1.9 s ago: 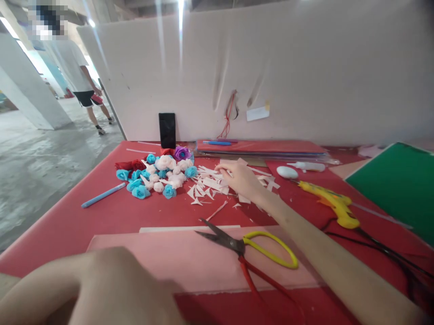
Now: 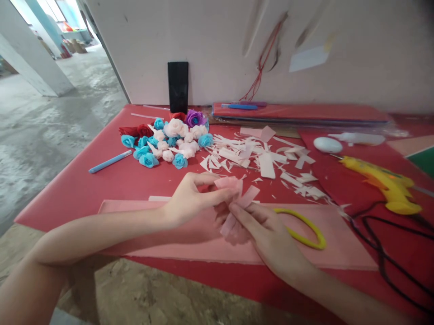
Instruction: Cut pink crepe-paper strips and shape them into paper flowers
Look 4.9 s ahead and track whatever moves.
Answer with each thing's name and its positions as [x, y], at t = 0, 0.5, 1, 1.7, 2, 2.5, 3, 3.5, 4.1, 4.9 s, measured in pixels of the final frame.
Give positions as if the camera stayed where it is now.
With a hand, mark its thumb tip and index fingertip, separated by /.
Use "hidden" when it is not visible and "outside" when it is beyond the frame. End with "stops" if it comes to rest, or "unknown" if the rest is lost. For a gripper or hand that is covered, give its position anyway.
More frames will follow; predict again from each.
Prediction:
bunch of pink crepe-paper strips: [234, 208] [237, 206] [236, 209] [240, 206] [239, 205] [236, 211] [235, 210] [234, 213] [234, 217] [255, 201]
left hand: [239, 191]/[231, 204] [235, 187]/[231, 202] [242, 197]/[220, 200] [243, 197]/[221, 200] [243, 199]/[224, 209] [243, 205]/[238, 212] [234, 188]/[236, 207] [234, 196]/[231, 196] [236, 190]/[230, 201] [248, 230]/[248, 210]
right hand: [228, 203]/[219, 219] [233, 201]/[227, 225] [226, 206]/[226, 240] [231, 205]/[223, 226] [229, 204]/[230, 237] [223, 213]/[225, 245] [228, 205]/[225, 235] [232, 203]/[230, 236] [221, 205]/[232, 229] [250, 184]/[245, 191]

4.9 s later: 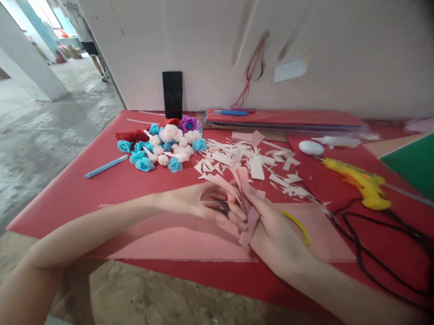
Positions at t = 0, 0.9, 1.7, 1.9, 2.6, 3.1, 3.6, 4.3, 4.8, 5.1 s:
bunch of pink crepe-paper strips: [243, 200] [200, 180] [201, 189] [201, 192] [209, 210] [211, 208] [215, 212] [213, 208] [211, 203] [208, 204]
left hand: [235, 226]/[237, 209] [206, 166]/[211, 185] [213, 180]/[215, 194] [219, 183]/[216, 198] [226, 184]/[229, 221] [228, 195]/[225, 215] [230, 199]/[230, 217] [226, 194]/[208, 215] [224, 192]/[218, 208] [223, 188]/[228, 199]

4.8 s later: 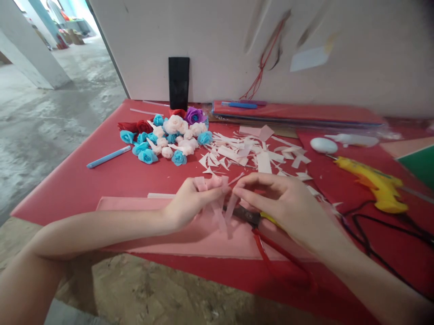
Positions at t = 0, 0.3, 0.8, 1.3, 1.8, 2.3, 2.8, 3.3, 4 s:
bunch of pink crepe-paper strips: [217, 199] [214, 199] [215, 204] [211, 214] [209, 224] [219, 214] [225, 205] [220, 214] [223, 205]
left hand: [231, 188]/[224, 204] [231, 183]/[235, 195] [236, 207]/[231, 214] [214, 219]/[227, 214] [210, 222]/[221, 230] [223, 221]/[240, 225] [221, 214]/[226, 226] [216, 221]/[224, 235] [215, 216]/[213, 222]
right hand: [234, 189]/[235, 193] [230, 189]/[230, 190] [225, 190]/[224, 182] [219, 201]/[221, 195] [214, 209]/[215, 205] [227, 200]/[224, 202] [240, 198]/[227, 187] [224, 210]/[226, 212] [230, 222]/[224, 205]

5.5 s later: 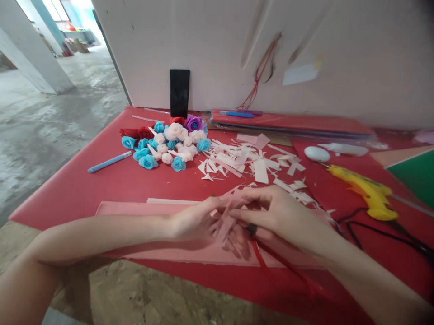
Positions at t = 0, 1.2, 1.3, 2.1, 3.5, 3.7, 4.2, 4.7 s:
bunch of pink crepe-paper strips: [225, 217] [244, 266] [244, 266] [219, 204] [231, 218] [229, 222] [226, 213] [214, 185]
left hand: [231, 199]/[242, 224] [234, 252]/[252, 261] [231, 253]/[250, 260] [223, 212]/[238, 212] [230, 232]/[236, 236] [228, 237]/[238, 240] [227, 221]/[227, 233] [205, 189]/[209, 194]
right hand: [229, 215]/[230, 220] [242, 175]/[238, 177] [238, 175]/[236, 177] [250, 179]/[242, 177] [231, 223]/[224, 216] [230, 222]/[234, 231] [239, 209]/[242, 220] [221, 193]/[224, 197]

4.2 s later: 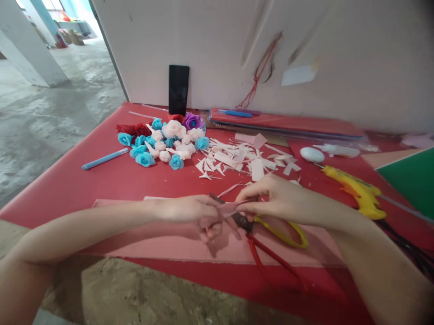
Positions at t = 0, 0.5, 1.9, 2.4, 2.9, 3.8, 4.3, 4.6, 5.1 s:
bunch of pink crepe-paper strips: [224, 211] [212, 184] [224, 194] [220, 214] [213, 213] [214, 217] [210, 210] stops
left hand: [225, 220]/[225, 231] [202, 188]/[207, 192] [229, 202]/[233, 202] [218, 239]/[229, 213] [221, 234]/[234, 222] [226, 219]/[230, 218] [227, 215]/[230, 218] [224, 206]/[228, 207] [223, 216]/[220, 218]
right hand: [236, 207]/[239, 218] [219, 191]/[221, 195] [199, 214]/[212, 216] [191, 223]/[203, 217] unknown

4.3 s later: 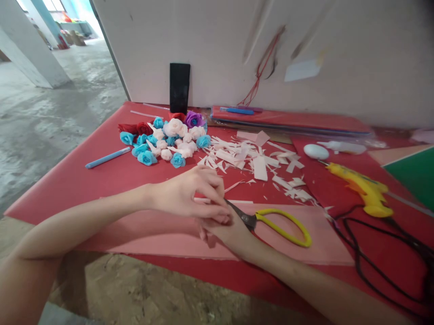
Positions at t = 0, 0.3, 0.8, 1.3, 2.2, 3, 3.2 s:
bunch of pink crepe-paper strips: [212, 208] [213, 209] [212, 208] [216, 181] [199, 212] [188, 186] [165, 183]
left hand: [229, 212]/[231, 215] [225, 204]/[230, 204] [225, 213]/[222, 215] [216, 169]/[209, 169] [200, 221]/[199, 236] [128, 209]/[137, 195] [142, 210]/[147, 194]
right hand: [192, 218]/[201, 229] [195, 210]/[207, 230] [194, 211]/[207, 228] [221, 194]/[221, 215] [197, 215]/[220, 226] [192, 178]/[194, 183] [172, 170]/[176, 174]

